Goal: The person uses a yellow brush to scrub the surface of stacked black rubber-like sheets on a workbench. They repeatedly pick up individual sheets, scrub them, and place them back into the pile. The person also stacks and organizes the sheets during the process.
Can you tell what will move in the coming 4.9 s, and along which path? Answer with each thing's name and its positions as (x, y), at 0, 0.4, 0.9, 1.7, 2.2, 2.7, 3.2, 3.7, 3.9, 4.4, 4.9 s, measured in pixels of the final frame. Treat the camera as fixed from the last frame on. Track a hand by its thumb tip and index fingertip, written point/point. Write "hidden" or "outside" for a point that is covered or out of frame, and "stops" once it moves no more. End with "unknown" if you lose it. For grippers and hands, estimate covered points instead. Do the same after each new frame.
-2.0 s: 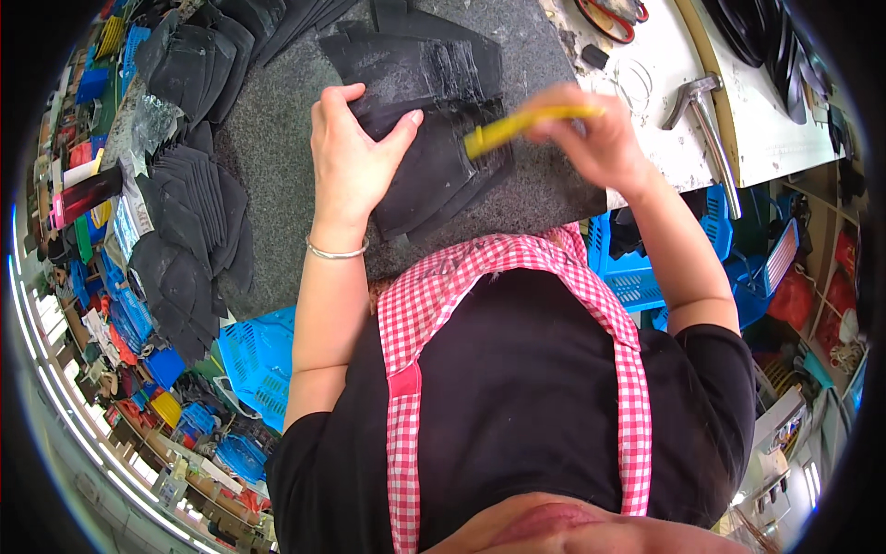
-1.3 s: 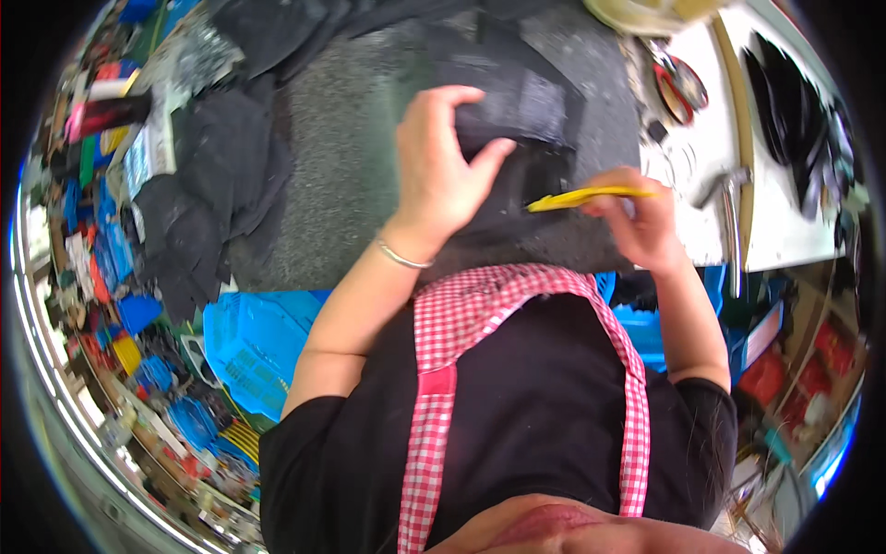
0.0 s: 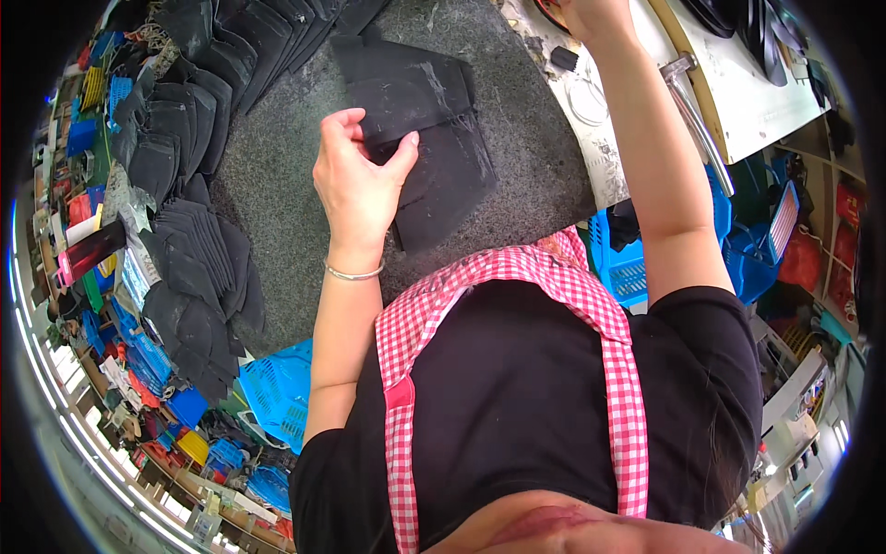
yellow brush: hidden (487, 15) (491, 22) (495, 27) (476, 31) (490, 167) (468, 43) (495, 160) (492, 153) (478, 171) (542, 0)
small stack of black sheets: (418, 138) (397, 141) (406, 136) (407, 136) (403, 137) (406, 136) (405, 138) (407, 139) (408, 138) (413, 129) (174, 156)
left hand: (413, 137)/(359, 116) (380, 138)/(342, 111) (393, 121)/(341, 100) (396, 120)/(344, 106) (391, 123)/(339, 105) (390, 120)/(340, 103) (390, 117)/(339, 98) (390, 117)/(334, 93) (392, 119)/(330, 95) (403, 117)/(336, 84) (140, 168)/(134, 137)
right hand: outside outside outside (523, 8)/(511, 8) (494, 15)/(486, 13) (494, 144)/(483, 134) (485, 43)/(487, 32) (510, 150)/(496, 143) (501, 143)/(495, 134) (500, 152)/(490, 146) (603, 9)/outside

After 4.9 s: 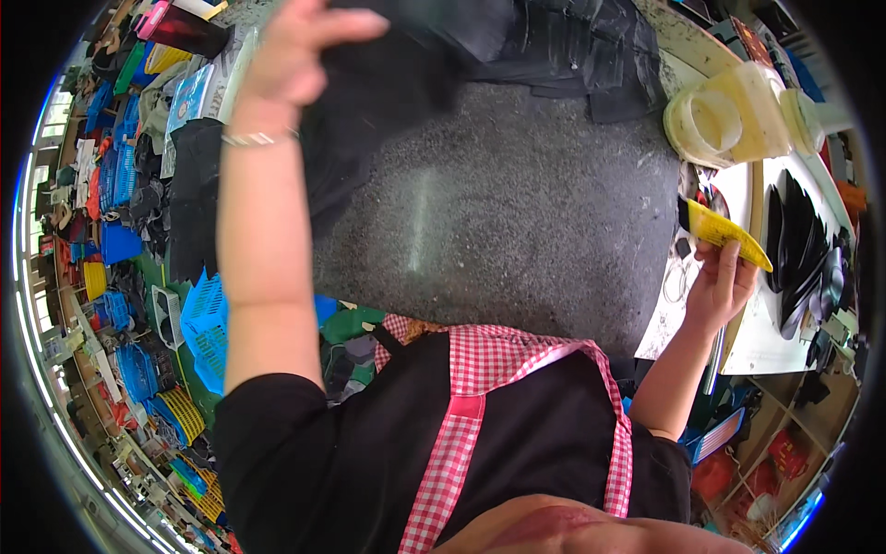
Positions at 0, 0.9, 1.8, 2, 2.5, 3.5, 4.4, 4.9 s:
yellow brush: (724, 233) (752, 113) (724, 132) (724, 132) hidden hidden hidden hidden
large pile of black sheets: (330, 152) (315, 141) (364, 159) (435, 219) (572, 219) (575, 214) (557, 200) (548, 205)
left hand: (377, 19)/outside (268, 111)/(256, 119) (330, 141)/(306, 137) (383, 223)/(384, 190) (556, 184)/(540, 143) (551, 171)/(505, 102) (516, 111)/(502, 92) (548, 152)/(514, 97)
right hand: (735, 250)/(734, 237) (751, 110)/(771, 129) (382, 127)/(439, 84) (511, 207)/(533, 164) (646, 229)/(658, 202) (670, 178)/(682, 167) (725, 148)/(745, 150) (657, 212)/(671, 187)

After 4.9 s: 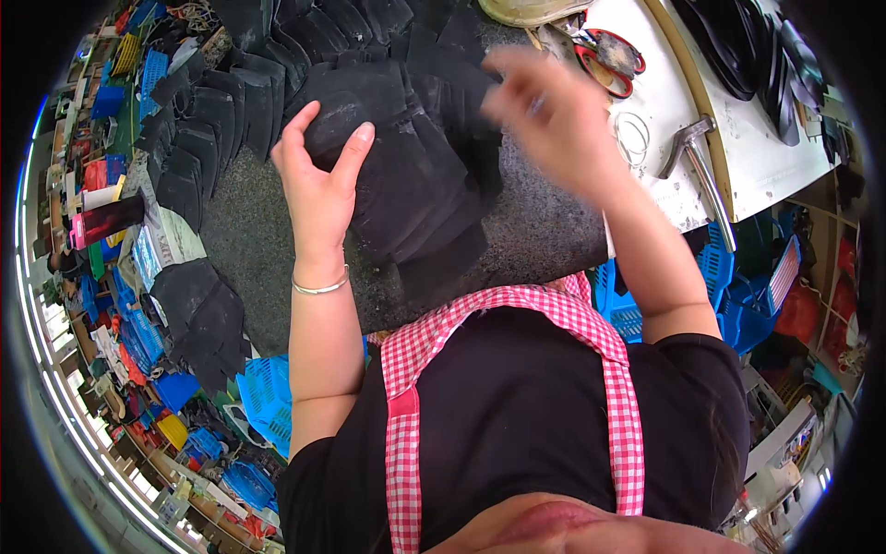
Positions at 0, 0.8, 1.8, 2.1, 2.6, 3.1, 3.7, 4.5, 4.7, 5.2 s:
yellow brush: hidden hidden (472, 159) (487, 189) (413, 96) (414, 63) (481, 59) (531, 19) (526, 23) (520, 28)
large pile of black sheets: (413, 169) (411, 169) (427, 187) stops
small stack of black sheets: hidden hidden (383, 148) (391, 155) (389, 153) (394, 151) (385, 148) (319, 25) (368, 9) hidden
left hand: (367, 131)/(317, 108) (351, 132)/(318, 134) (377, 137)/(358, 125) (375, 135)/(357, 123) (377, 135)/(357, 121) (375, 136)/(344, 118) (361, 139)/(330, 115) outside outside (384, 140)/(321, 127)
right hand: (506, 103)/(503, 66) outside (501, 140)/(491, 137) (520, 162)/(502, 160) (445, 97)/(446, 84) (445, 51)/(454, 42) (521, 47)/(497, 21) (563, 24)/outside outside outside

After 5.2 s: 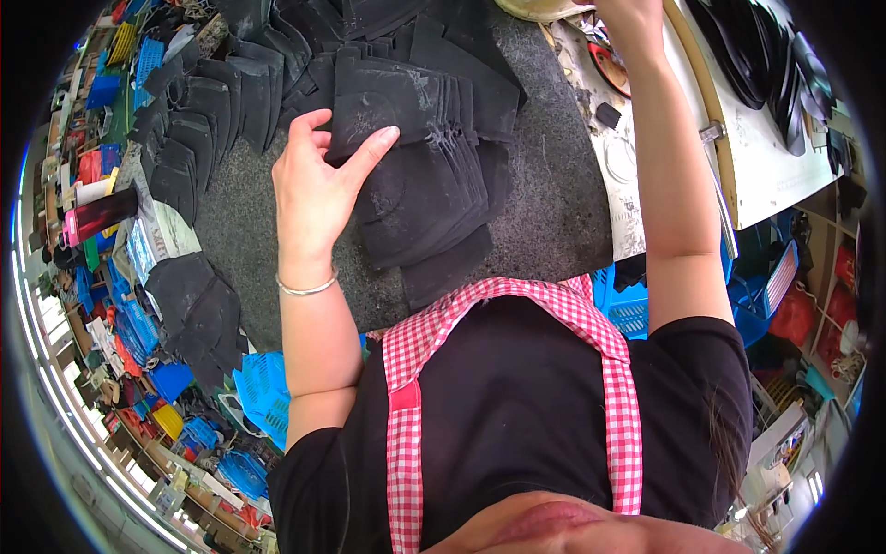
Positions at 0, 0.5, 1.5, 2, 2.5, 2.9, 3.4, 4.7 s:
yellow brush: (542, 25) (532, 24) (505, 160) (474, 147) (445, 53) (571, 44) (578, 42) hidden
small stack of black sheets: (399, 127) (380, 136) (399, 149) (402, 147) (400, 141) (398, 136) (384, 115) hidden
left hand: (390, 137)/(324, 122) (376, 129)/(324, 105) (394, 132)/(331, 121) (391, 127)/(333, 118) (388, 126)/(333, 111) (378, 126)/(319, 112) (368, 130)/(342, 103) (394, 149)/(331, 111)
right hand: outside (571, 15)/(560, 11) (508, 172)/(498, 167) (482, 134)/(461, 125) (470, 55)/(476, 47) (602, 40)/(580, 20) (611, 42)/(589, 19) outside

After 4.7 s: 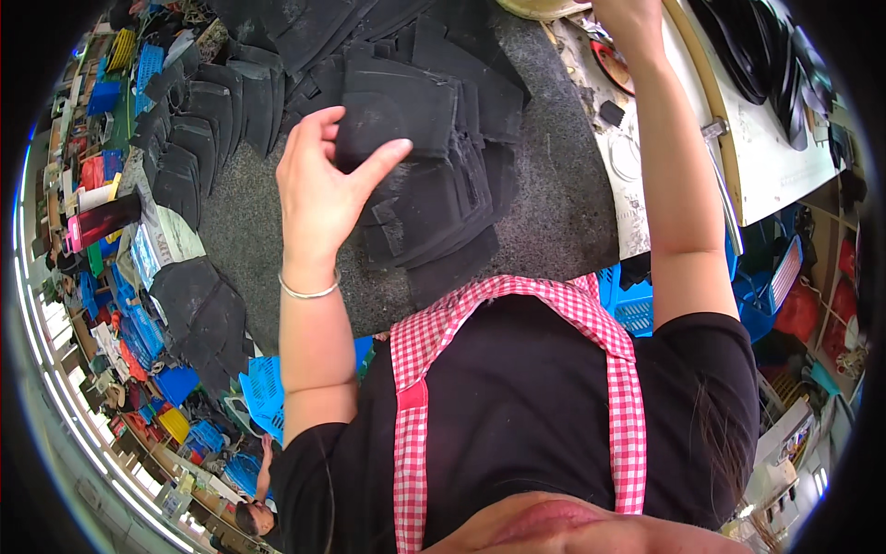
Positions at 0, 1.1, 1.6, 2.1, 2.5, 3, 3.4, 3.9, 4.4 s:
yellow brush: hidden (495, 185) (482, 146) (465, 76) (516, 31) outside (534, 17) (487, 49) (486, 144)
small stack of black sheets: (401, 141) (405, 150) (406, 151) (406, 146) (376, 131) (237, 96) (288, 39) hidden hidden
left hand: (400, 149)/(335, 111) (400, 140)/(353, 118) (399, 136)/(354, 116) (398, 134)/(350, 112) (364, 153)/(335, 115) (183, 118)/(189, 80) (282, 60)/(238, 63) (392, 145)/(341, 125) (392, 148)/(347, 132)
right hand: outside (503, 174)/(496, 165) (493, 152)/(491, 141) (489, 72)/(495, 62) (541, 25)/(533, 11) outside outside (511, 33)/(503, 34) (496, 139)/(493, 131)

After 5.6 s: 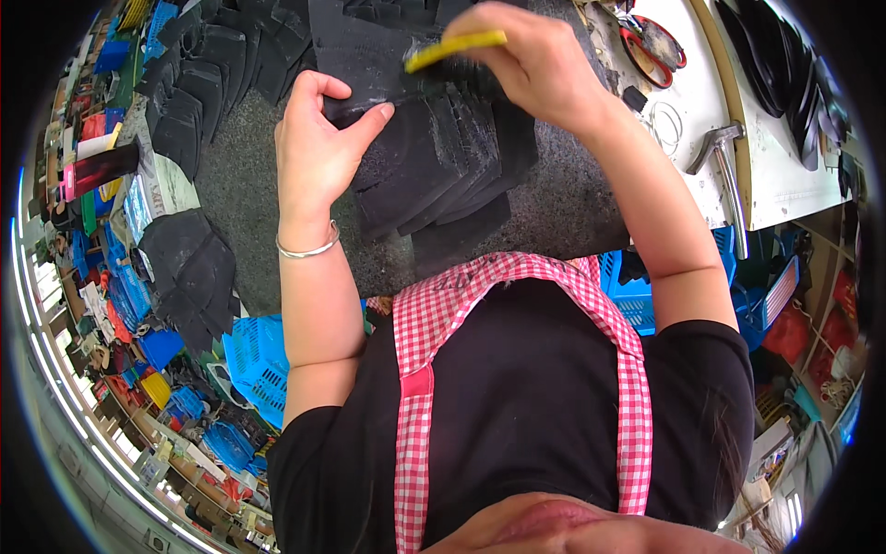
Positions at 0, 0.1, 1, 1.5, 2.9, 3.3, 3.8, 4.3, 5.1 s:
yellow brush: (454, 48) (481, 108) outside (521, 22) (534, 20) (474, 7) (507, 147) (510, 10) (509, 76)
small stack of black sheets: (396, 94) (400, 98) (407, 93) (349, 102) hidden hidden hidden hidden hidden
left hand: (385, 110)/(342, 98) (388, 111)/(344, 98) (391, 106)/(345, 84) (307, 139)/(290, 82) (399, 97)/(337, 75) (401, 99)/(363, 66) (408, 101)/(364, 69) (406, 100)/(364, 68) (404, 102)/(338, 68)
right hand: (484, 46)/(461, 33) (507, 102)/(480, 96) outside (532, 20)/(534, 13) (563, 9)/(550, 7) (500, 8)/(505, 4) (523, 138)/(514, 133) (542, 7)/(543, 7) (520, 102)/(508, 93)

